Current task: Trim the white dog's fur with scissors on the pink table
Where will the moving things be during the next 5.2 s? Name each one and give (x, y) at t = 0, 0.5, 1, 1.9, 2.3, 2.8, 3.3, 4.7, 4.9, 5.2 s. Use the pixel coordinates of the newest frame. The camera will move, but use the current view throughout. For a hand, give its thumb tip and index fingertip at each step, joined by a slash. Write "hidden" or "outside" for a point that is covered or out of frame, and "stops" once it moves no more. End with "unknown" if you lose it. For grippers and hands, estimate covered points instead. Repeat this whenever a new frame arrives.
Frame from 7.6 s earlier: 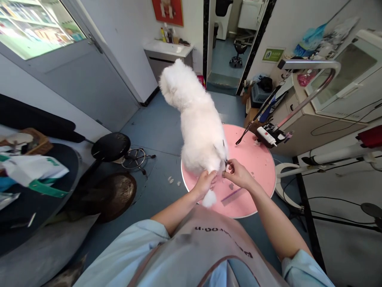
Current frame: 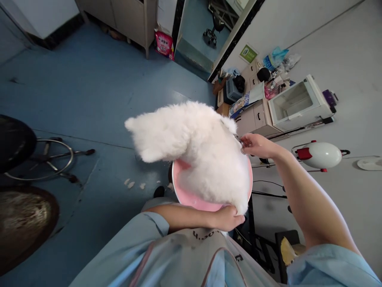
metal grooming scissors: (236, 138) (236, 141) (242, 171) (220, 220) (223, 199) (217, 203) (246, 199) (241, 156) (247, 167) (243, 183)
purple grooming comb: hidden hidden hidden (242, 203) (242, 203) (242, 203) (244, 183) (245, 133) (243, 151) (235, 162)
fluffy white dog: hidden hidden (217, 149) (224, 154) (214, 142) (216, 146) (220, 162) (211, 157) (211, 155) (210, 153)
right hand: (242, 153)/(239, 147) (245, 154)/(241, 148) (245, 190)/(245, 177) (231, 235)/(228, 225) (222, 207)/(221, 211) (218, 207)/(220, 208) (237, 195)/(236, 198) (238, 152)/(237, 158) (231, 164)/(228, 169) (228, 173)/(226, 179)

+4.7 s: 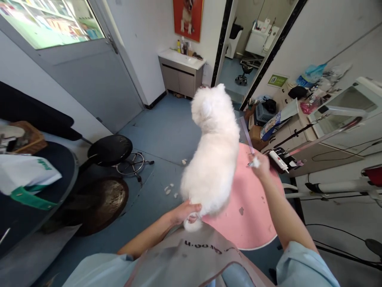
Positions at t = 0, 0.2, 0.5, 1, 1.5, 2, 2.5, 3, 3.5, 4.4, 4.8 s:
metal grooming scissors: (253, 163) (256, 171) (255, 192) (231, 197) (232, 188) (246, 182) (249, 147) (256, 123) (249, 142) (223, 194) (228, 180)
purple grooming comb: (247, 136) (240, 149) (235, 161) (226, 170) (217, 164) (226, 148) (234, 133) (250, 106) (236, 127) (226, 167) (237, 166)
fluffy white dog: (213, 155) (214, 154) (214, 153) (213, 152) (212, 157) (215, 157) (213, 155) (214, 151) (218, 146) (228, 148) (226, 148)
left hand: (202, 209)/(201, 211) (203, 206)/(200, 208) (202, 203)/(197, 203) (211, 202)/(203, 198) (209, 203)/(201, 200) (212, 204)/(206, 202) (212, 205)/(207, 202) (212, 203)/(208, 201) (211, 202)/(206, 198) (217, 192)/(204, 194) (218, 193)/(205, 193)
right hand: (248, 158)/(250, 165) (236, 167)/(237, 174) (235, 177)/(236, 185) (238, 187)/(237, 193) (239, 170)/(239, 174) (249, 154)/(250, 159) (255, 140)/(257, 142) (257, 128)/(258, 130) (258, 138)/(259, 141) (234, 182)/(232, 186) (234, 188)/(233, 187)

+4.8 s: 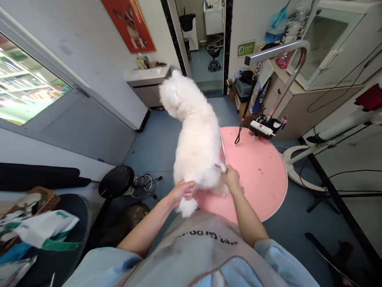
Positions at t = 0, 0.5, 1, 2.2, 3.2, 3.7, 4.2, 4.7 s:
metal grooming scissors: (221, 167) (234, 170) (246, 174) hidden (216, 175) (207, 173) (210, 171) (218, 164)
purple grooming comb: (224, 151) (222, 151) (232, 148) (200, 193) stops
fluffy white dog: (197, 140) (192, 139) (190, 135) (189, 136) (199, 134) (197, 132) (193, 129) (197, 127)
left hand: (197, 185)/(190, 189) (199, 184)/(193, 188) (197, 188)/(191, 188) (191, 183)/(189, 186) (192, 184)/(187, 186) (183, 187)/(177, 187) (187, 184)/(182, 184) (188, 181)/(186, 181)
right hand: (228, 173)/(228, 172) (221, 167)/(220, 175) (219, 171)/(221, 181) unknown

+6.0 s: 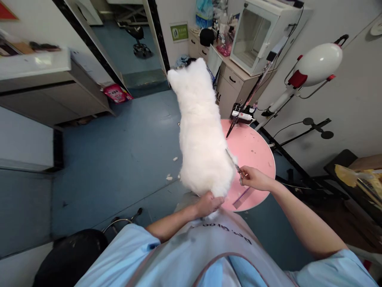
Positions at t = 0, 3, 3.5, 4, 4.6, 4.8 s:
metal grooming scissors: (235, 164) (228, 153) (240, 153) (242, 194) (226, 176) (232, 173)
fluffy white dog: hidden (192, 139) (192, 135) (197, 132) (206, 126) (212, 127)
right hand: (241, 182)/(240, 178) (238, 167)/(236, 163) (243, 167)/(242, 163) (235, 199)/(238, 202) (221, 184)/(225, 182) (226, 182)/(227, 180)

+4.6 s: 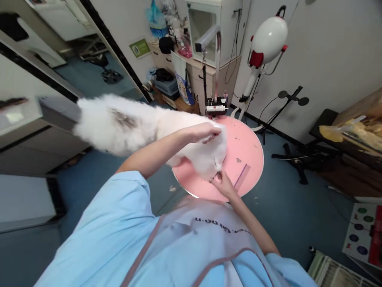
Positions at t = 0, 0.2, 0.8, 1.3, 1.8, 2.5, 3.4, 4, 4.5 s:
metal grooming scissors: (216, 170) (220, 165) (221, 164) (221, 166) (222, 174) (220, 177) (218, 161) (221, 167) (217, 164)
fluffy white dog: (170, 130) (175, 129) (181, 129) (176, 132) (175, 132) (178, 133) (202, 129) (200, 130) (205, 134)
left hand: (218, 134)/(214, 135) (219, 134)/(214, 135) (211, 132)/(205, 135) (207, 134)/(203, 139) (210, 133)/(206, 138) (209, 134)/(207, 139) (212, 126)/(214, 131) (206, 129)/(208, 134) (205, 128)/(208, 134)
right hand: (212, 179)/(217, 176) (217, 176)/(218, 174) (220, 176)/(220, 170) (223, 174)/(220, 169) (223, 180)/(220, 178) (218, 183)/(219, 178) (223, 172)/(221, 166) (225, 173)/(222, 171) (220, 173)/(218, 169)

